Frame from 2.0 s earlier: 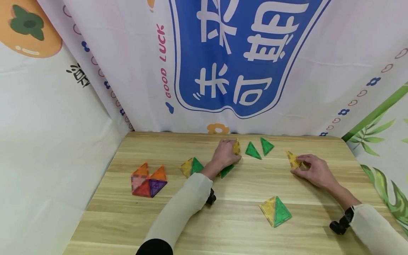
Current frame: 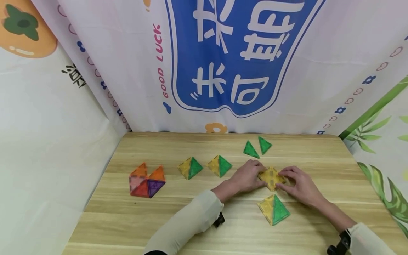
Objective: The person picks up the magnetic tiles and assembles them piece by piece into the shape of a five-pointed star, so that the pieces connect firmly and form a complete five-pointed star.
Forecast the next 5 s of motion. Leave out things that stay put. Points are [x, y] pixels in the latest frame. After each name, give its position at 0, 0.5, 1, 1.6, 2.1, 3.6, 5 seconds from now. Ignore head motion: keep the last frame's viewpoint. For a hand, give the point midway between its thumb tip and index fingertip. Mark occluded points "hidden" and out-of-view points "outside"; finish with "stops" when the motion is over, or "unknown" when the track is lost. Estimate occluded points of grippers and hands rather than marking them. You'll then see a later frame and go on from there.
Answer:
green triangular magnetic tile: [251, 150] [251, 150] [253, 152] [254, 152] [248, 150] [237, 154] [236, 154]
green triangular magnetic tile: [264, 145] [264, 145] [263, 145] [264, 144] [264, 147] [245, 155] [245, 154]
left hand: [261, 175] [248, 152] [249, 150] [249, 150] [245, 151] [233, 156] [171, 167]
right hand: [271, 179] [266, 154] [259, 148] [261, 148] [260, 151] [240, 158] [200, 188]

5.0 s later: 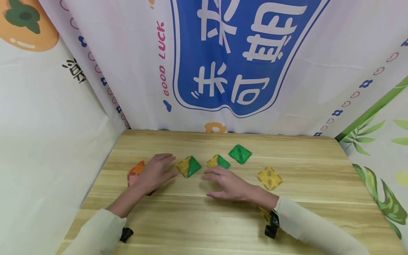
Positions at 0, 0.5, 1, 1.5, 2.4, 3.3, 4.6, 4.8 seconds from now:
orange, pink, red and purple tile cluster: [136, 172] [136, 172] [147, 179] [149, 181] [172, 199] [215, 199] [225, 198] [225, 198]
left hand: [171, 165] [146, 171] [133, 175] [136, 181] [158, 198] [197, 203] [207, 195] [207, 196]
right hand: [199, 186] [174, 194] [159, 195] [154, 195] [180, 215] [222, 214] [225, 195] [224, 195]

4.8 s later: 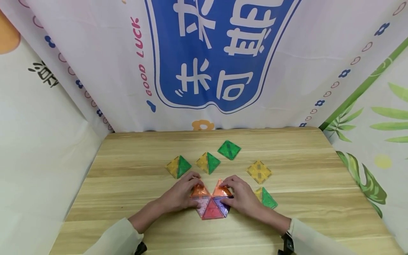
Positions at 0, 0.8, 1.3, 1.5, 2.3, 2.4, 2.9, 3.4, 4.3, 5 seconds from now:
left hand: [198, 196] [197, 199] [196, 197] [195, 195] [199, 195] [200, 195] [202, 196] [203, 197] [195, 162] [197, 161]
right hand: [214, 194] [215, 194] [217, 194] [217, 194] [216, 192] [216, 192] [214, 192] [213, 193] [208, 164] [204, 165]

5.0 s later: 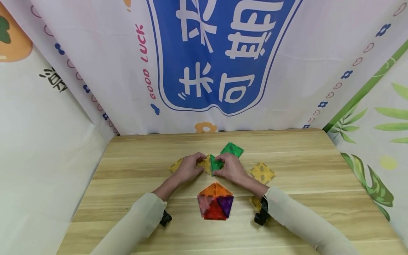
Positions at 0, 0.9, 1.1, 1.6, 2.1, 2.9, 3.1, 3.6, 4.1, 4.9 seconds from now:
yellow and green magnetic tile pair: [211, 164] [215, 166] [219, 169] [225, 178] [227, 181] [226, 186] [226, 186] stops
left hand: [200, 163] [204, 160] [208, 163] [215, 171] [218, 174] [209, 183] [208, 192] [207, 194] [203, 188] [170, 164]
right hand: [207, 167] [214, 166] [219, 170] [225, 180] [227, 184] [224, 181] [221, 183] [222, 184] [221, 183] [192, 164]

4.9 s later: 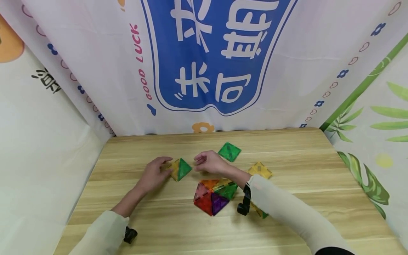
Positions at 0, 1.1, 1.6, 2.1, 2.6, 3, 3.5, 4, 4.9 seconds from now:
orange, pink, red and purple tile cluster: [211, 198] [211, 198] [211, 198] [211, 198] [211, 198] [211, 198] [211, 198] [212, 202] [200, 190]
yellow and green magnetic tile pair: [226, 188] [226, 188] [226, 188] [226, 188] [226, 188] [226, 188] [226, 188] [226, 188] [215, 201]
yellow and green magnetic tile pair: [179, 169] [184, 168] [187, 170] [200, 166] [209, 172] [211, 175] [210, 176] [210, 177] [219, 182]
left hand: [167, 164] [172, 167] [181, 166] [192, 163] [201, 167] [202, 170] [199, 173] [204, 186] [200, 183]
right hand: [189, 165] [188, 164] [189, 167] [202, 166] [213, 172] [213, 175] [209, 171] [205, 171] [219, 179]

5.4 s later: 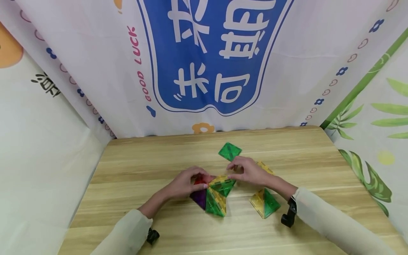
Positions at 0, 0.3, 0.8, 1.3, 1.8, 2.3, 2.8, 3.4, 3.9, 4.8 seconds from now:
green triangular magnetic tile: [226, 152] [226, 152] [225, 152] [223, 153] [219, 156] [216, 159] [207, 163] [202, 169] [205, 172] [208, 173]
green triangular magnetic tile: [234, 151] [234, 151] [233, 151] [231, 153] [228, 156] [224, 159] [216, 163] [211, 169] [211, 172] [214, 172]
left hand: [204, 181] [205, 166] [211, 153] [214, 154] [211, 155] [208, 157] [199, 161] [194, 166] [198, 171] [204, 182]
right hand: [222, 173] [230, 155] [230, 150] [225, 153] [221, 156] [219, 157] [212, 162] [208, 168] [209, 171] [206, 169]

